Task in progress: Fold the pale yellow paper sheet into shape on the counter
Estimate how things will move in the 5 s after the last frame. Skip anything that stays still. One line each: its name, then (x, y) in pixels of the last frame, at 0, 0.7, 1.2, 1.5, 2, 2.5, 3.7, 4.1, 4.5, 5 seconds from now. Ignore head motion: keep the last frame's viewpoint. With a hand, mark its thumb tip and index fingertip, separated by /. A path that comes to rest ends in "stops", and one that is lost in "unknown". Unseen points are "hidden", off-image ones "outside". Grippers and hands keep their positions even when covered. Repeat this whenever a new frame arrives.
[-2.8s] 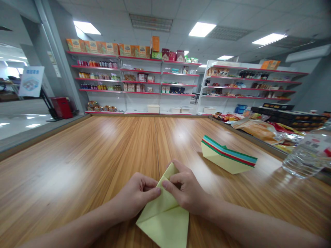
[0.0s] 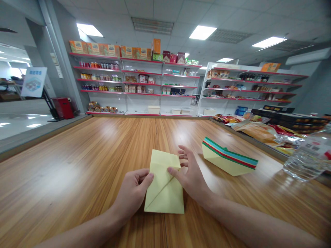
pale yellow folded paper: (164, 181) (168, 187) (171, 190) (168, 188) (165, 182) (166, 181) (165, 190) stops
left hand: (157, 173)/(163, 178) (162, 183)/(174, 176) (162, 183)/(166, 190) (159, 176)/(166, 184) (154, 171)/(162, 175) (155, 170)/(161, 175) (156, 171)/(156, 196) (158, 174)/(157, 198) (157, 174)/(155, 195) (158, 173)/(156, 195)
right hand: (171, 167)/(175, 151) (170, 168)/(176, 174) (167, 172)/(176, 177) (171, 167)/(175, 174) (171, 166)/(179, 154) (174, 162)/(168, 171) (168, 175)/(161, 177) (168, 176)/(160, 175) (166, 183)/(160, 173) (169, 168)/(161, 175)

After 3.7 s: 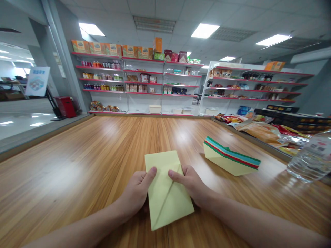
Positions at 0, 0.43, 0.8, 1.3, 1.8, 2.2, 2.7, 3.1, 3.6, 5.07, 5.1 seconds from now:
pale yellow folded paper: (167, 188) (168, 188) (167, 188) (168, 188) (168, 188) (169, 190) (169, 191) (168, 191) (170, 171) (166, 190) (166, 190)
left hand: (158, 169)/(158, 194) (160, 172)/(159, 196) (159, 172)/(157, 193) (159, 171)/(158, 193) (160, 173)/(161, 193) (161, 174)/(162, 193) (162, 174)/(162, 193) (158, 168)/(158, 192) (164, 174)/(168, 173) (163, 177)/(165, 181) (163, 177)/(165, 181)
right hand: (170, 174)/(163, 175) (170, 174)/(162, 173) (168, 181)/(162, 171) (171, 167)/(163, 173) (177, 160)/(168, 170) (180, 158)/(167, 166) (171, 172)/(163, 173) (170, 187)/(160, 173) (172, 169)/(166, 162) (174, 171)/(181, 178) (174, 171)/(181, 178)

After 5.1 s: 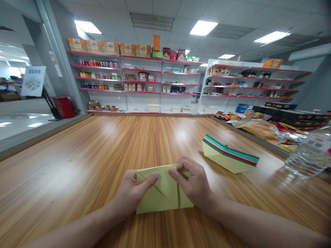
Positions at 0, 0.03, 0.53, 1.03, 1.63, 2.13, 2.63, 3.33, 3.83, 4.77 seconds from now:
pale yellow folded paper: (163, 189) (163, 189) (164, 190) (163, 189) (163, 191) (164, 189) (162, 191) (161, 208) (162, 210) (157, 189)
left hand: (160, 176)/(163, 179) (160, 176)/(163, 180) (160, 177)/(163, 178) (156, 170)/(158, 173) (146, 167)/(157, 173) (156, 174)/(161, 171) (152, 167)/(152, 186) (158, 178)/(157, 187) (161, 196)/(164, 192) (158, 169)/(159, 165)
right hand: (172, 170)/(179, 176) (172, 170)/(179, 176) (172, 169)/(177, 171) (173, 168)/(177, 173) (174, 170)/(178, 175) (175, 168)/(175, 164) (170, 170)/(172, 175) (168, 191)/(177, 196) (166, 192)/(179, 200) (170, 178)/(167, 192)

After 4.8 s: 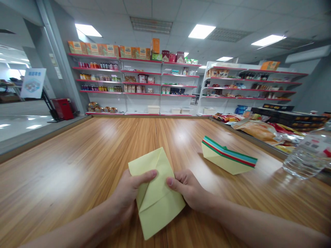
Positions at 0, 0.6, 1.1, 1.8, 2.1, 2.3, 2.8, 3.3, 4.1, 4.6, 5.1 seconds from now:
pale yellow folded paper: (157, 191) (159, 180) (161, 173) (163, 164) (166, 172) (165, 178) (161, 191) (161, 175) (158, 174) (157, 176) (164, 189)
left hand: (157, 171)/(159, 167) (157, 173)/(164, 170) (156, 168)/(166, 174) (156, 183)/(157, 157) (165, 194)/(165, 163) (161, 188)/(160, 161) (159, 178)/(169, 178) (158, 178)/(154, 198) (154, 171)/(158, 172) (158, 173)/(160, 173) (162, 181)/(165, 191)
right hand: (169, 179)/(166, 194) (171, 173)/(161, 182) (173, 168)/(163, 171) (172, 167)/(167, 175) (170, 174)/(164, 184) (169, 183)/(163, 193) (171, 184)/(159, 192) (171, 170)/(162, 171) (178, 165)/(168, 178) (169, 178)/(167, 192) (170, 173)/(163, 169)

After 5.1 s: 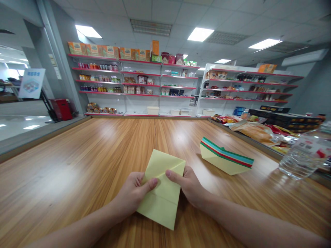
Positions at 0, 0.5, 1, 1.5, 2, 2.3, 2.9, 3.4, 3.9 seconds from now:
pale yellow folded paper: (162, 188) (161, 194) (163, 202) (164, 188) (161, 203) (158, 206) (156, 205) (163, 200) (159, 184)
left hand: (161, 180)/(163, 190) (162, 185)/(164, 194) (166, 188)/(169, 194) (162, 179)/(162, 186) (164, 189)/(169, 185) (164, 191)/(168, 185) (160, 194)/(166, 188) (163, 183)/(164, 182) (152, 171)/(145, 151)
right hand: (168, 172)/(162, 169) (167, 179)/(160, 172) (164, 185)/(159, 180) (170, 174)/(163, 165) (163, 184)/(157, 178) (168, 172)/(161, 180) (178, 163)/(174, 183) (179, 158)/(167, 172) (165, 179)/(158, 186)

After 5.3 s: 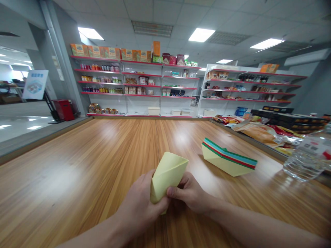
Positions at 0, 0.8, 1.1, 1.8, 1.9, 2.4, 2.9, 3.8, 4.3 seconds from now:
pale yellow folded paper: (168, 178) (165, 179) (164, 173) (159, 171) (160, 172) (161, 179) (163, 179) (162, 181) (158, 175)
left hand: (169, 193)/(167, 181) (162, 175)/(161, 174) (157, 171)/(160, 173) (153, 167)/(156, 167) (154, 167)/(156, 167) (159, 174)/(159, 170) (161, 174)/(160, 172) (158, 173)/(160, 168) (156, 171)/(156, 166)
right hand: (169, 191)/(160, 191) (171, 176)/(165, 181) (171, 170)/(164, 171) (171, 171)/(164, 178) (170, 174)/(165, 181) (180, 158)/(173, 169) (182, 157)/(178, 168) (184, 156)/(179, 171) (169, 176)/(168, 181)

